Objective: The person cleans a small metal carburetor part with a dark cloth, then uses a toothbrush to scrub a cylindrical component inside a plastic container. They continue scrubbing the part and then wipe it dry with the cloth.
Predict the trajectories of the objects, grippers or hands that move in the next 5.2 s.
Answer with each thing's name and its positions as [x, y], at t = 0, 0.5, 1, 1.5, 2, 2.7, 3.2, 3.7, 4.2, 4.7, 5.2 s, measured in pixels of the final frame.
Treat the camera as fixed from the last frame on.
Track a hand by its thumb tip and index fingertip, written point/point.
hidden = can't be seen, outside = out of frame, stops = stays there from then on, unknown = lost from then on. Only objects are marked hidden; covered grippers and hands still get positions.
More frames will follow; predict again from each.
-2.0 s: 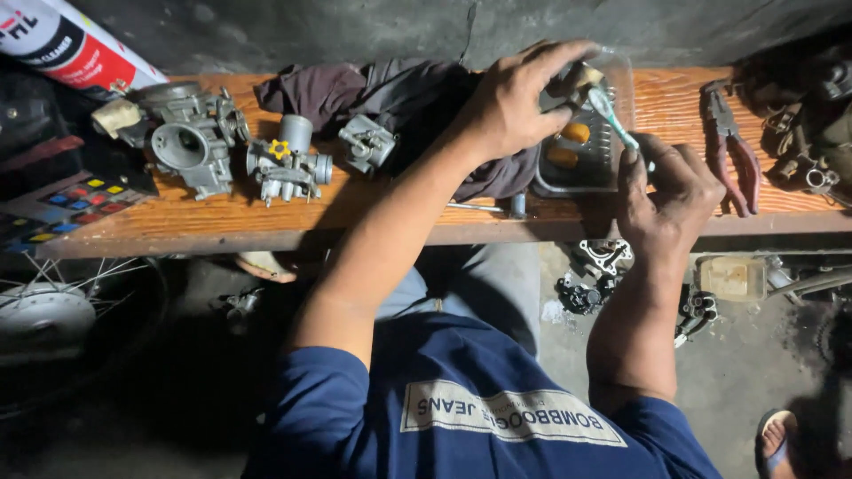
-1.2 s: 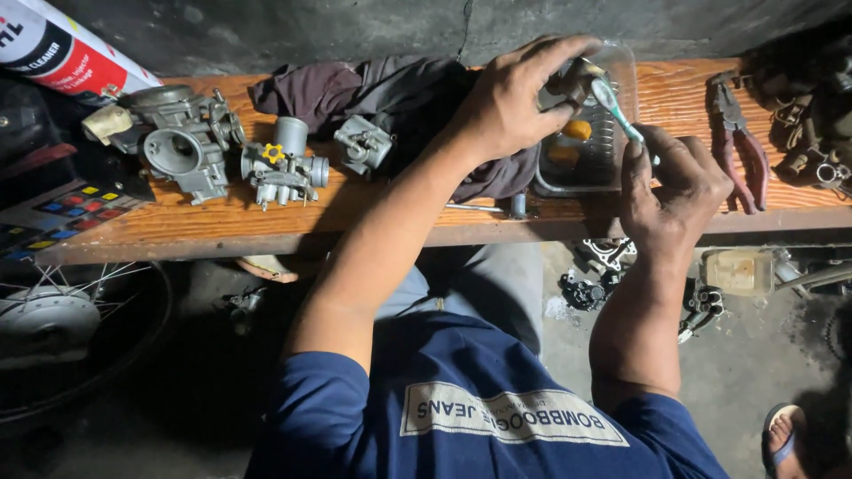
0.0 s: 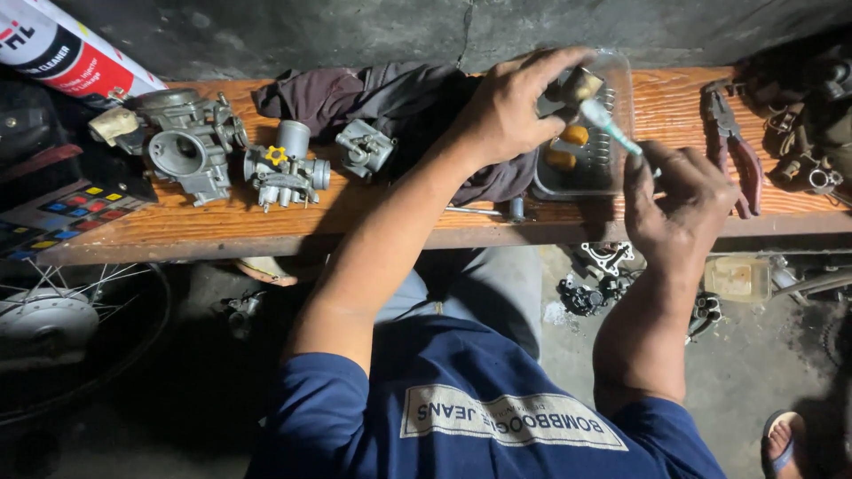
teal and white toothbrush: [623, 140] [629, 128] [627, 130] [628, 124] [628, 124] [603, 149] [608, 146] [631, 129] [631, 131] [630, 129] [597, 148]
right hand: [632, 153]/[636, 144] [645, 142]/[642, 128] [644, 147]/[639, 135] [643, 142]/[639, 126] [644, 146]/[641, 130] [613, 168]/[618, 148] [621, 163]/[624, 149] [645, 145]/[642, 135] [642, 149]/[636, 144] [649, 148]/[644, 145] [590, 147]/[607, 155]

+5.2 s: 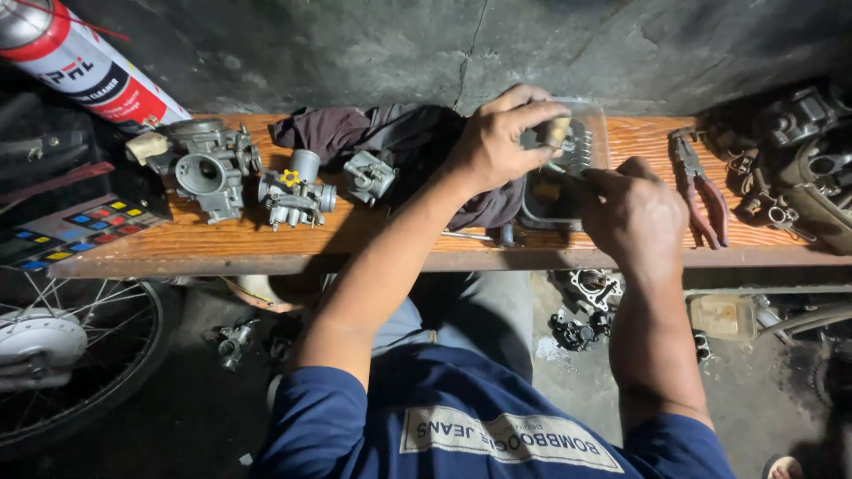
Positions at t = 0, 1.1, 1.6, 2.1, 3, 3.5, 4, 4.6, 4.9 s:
teal and white toothbrush: [578, 181] [587, 180] [591, 181] [596, 178] [606, 165] [608, 167] [619, 167] stops
left hand: [556, 149]/[565, 111] [553, 150]/[555, 111] [542, 151]/[559, 113] [550, 144]/[559, 119] [556, 157]/[562, 110] [562, 151]/[563, 112] [536, 143]/[566, 112] stops
right hand: [571, 179]/[586, 188] [594, 189]/[599, 178] [602, 190]/[605, 181] [607, 188]/[608, 181] [615, 176]/[620, 166] [616, 177]/[621, 168] [630, 181]/[634, 171] [621, 184]/[627, 178] [623, 184]/[628, 178]

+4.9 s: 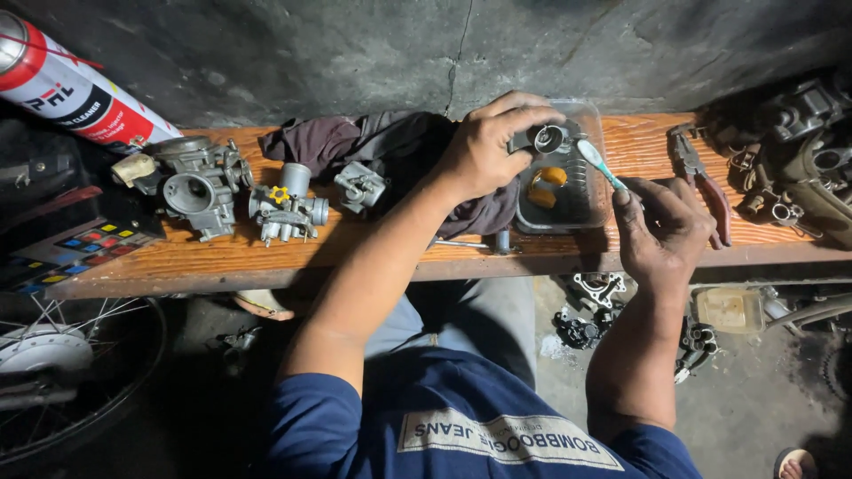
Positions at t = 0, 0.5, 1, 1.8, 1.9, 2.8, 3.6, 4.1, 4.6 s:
teal and white toothbrush: [611, 177] [608, 178] [609, 178] [604, 174] [602, 174] [601, 183] [599, 163] [602, 156] [598, 180]
left hand: [525, 147]/[560, 117] [532, 147]/[559, 117] [533, 149]/[559, 118] [535, 152]/[562, 120] [537, 151]/[562, 118] [552, 151]/[562, 112] [543, 153]/[564, 112] [531, 143]/[569, 113] [524, 147]/[568, 126]
right hand: [620, 190]/[625, 182] [616, 192]/[622, 186] [616, 193]/[622, 185] [617, 185]/[623, 177] [614, 185]/[615, 183] [609, 194]/[616, 184] [621, 162]/[628, 164] [637, 151]/[643, 182] [622, 189]/[629, 221]

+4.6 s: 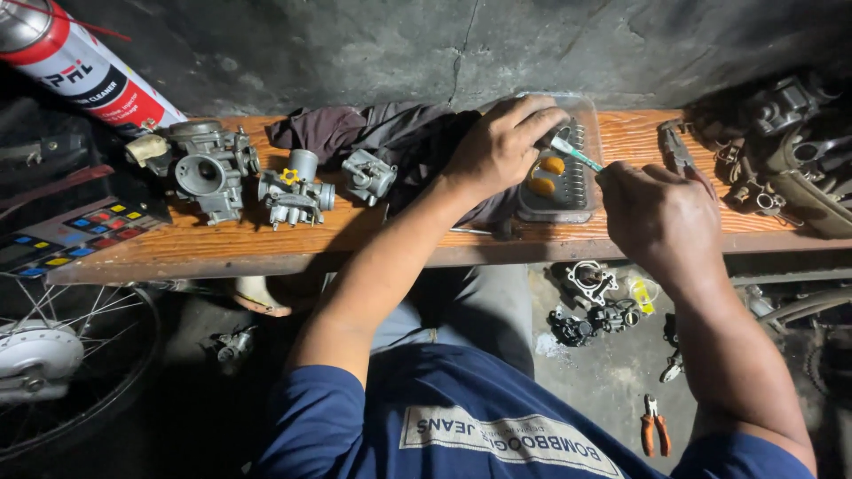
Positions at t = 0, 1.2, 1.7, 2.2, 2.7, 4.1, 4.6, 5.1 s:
teal and white toothbrush: [592, 164] [595, 175] [592, 171] [586, 181] [609, 168] [610, 157] [632, 160] [600, 120]
cylindrical carburetor slide with needle and diaphragm: [556, 134] [559, 141] [557, 139] [556, 136] [562, 139] [566, 131] [534, 92] [529, 97]
left hand: [522, 136]/[563, 114] [529, 136]/[564, 126] [531, 137]/[566, 121] [533, 124]/[564, 118] [527, 145]/[568, 119] [534, 137]/[580, 108] [538, 108]/[540, 71] [532, 104]/[528, 83]
right hand: [615, 172]/[622, 201] [611, 190]/[616, 211] [604, 183]/[616, 210] [596, 193]/[601, 207] [624, 181]/[623, 187] [633, 161]/[631, 170] [636, 180]/[621, 178] [570, 136]/[575, 133]

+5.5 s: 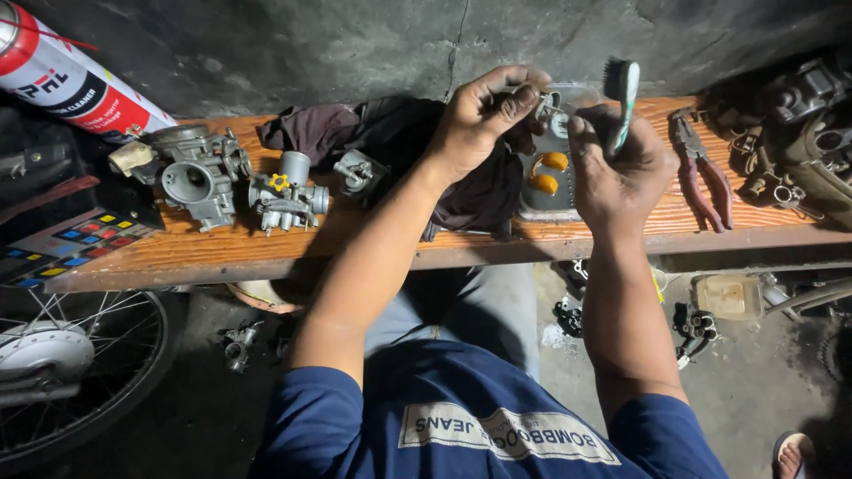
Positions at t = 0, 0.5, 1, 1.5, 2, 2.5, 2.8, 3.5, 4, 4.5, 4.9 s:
teal and white toothbrush: [624, 118] [623, 78] [633, 56] [636, 65] [657, 72] [667, 70] [686, 58] [576, 151] [589, 147] [563, 171] [589, 144]
cylindrical carburetor slide with needle and diaphragm: [537, 106] [551, 123] [552, 118] [544, 133] [552, 132] [551, 131] [549, 113] [543, 109] [537, 101] [527, 89] [521, 91]
left hand: [534, 98]/[545, 85] [555, 164]/[561, 106] [558, 151]/[564, 113] [545, 149]/[556, 130] [555, 157]/[563, 132] [554, 154]/[565, 133] [551, 143]/[558, 91] [520, 124]/[549, 84] [544, 128]/[542, 79] [520, 105]/[536, 64] [511, 105]/[533, 54]
right hand: [584, 139]/[585, 117] [585, 101]/[590, 112] [580, 81]/[584, 91] [562, 112]/[570, 111] [583, 98]/[590, 99] [597, 83]/[610, 82] [673, 86]/[625, 99] [591, 162]/[582, 165] [602, 153]/[595, 150] [561, 163]/[586, 178] [599, 152]/[607, 177]

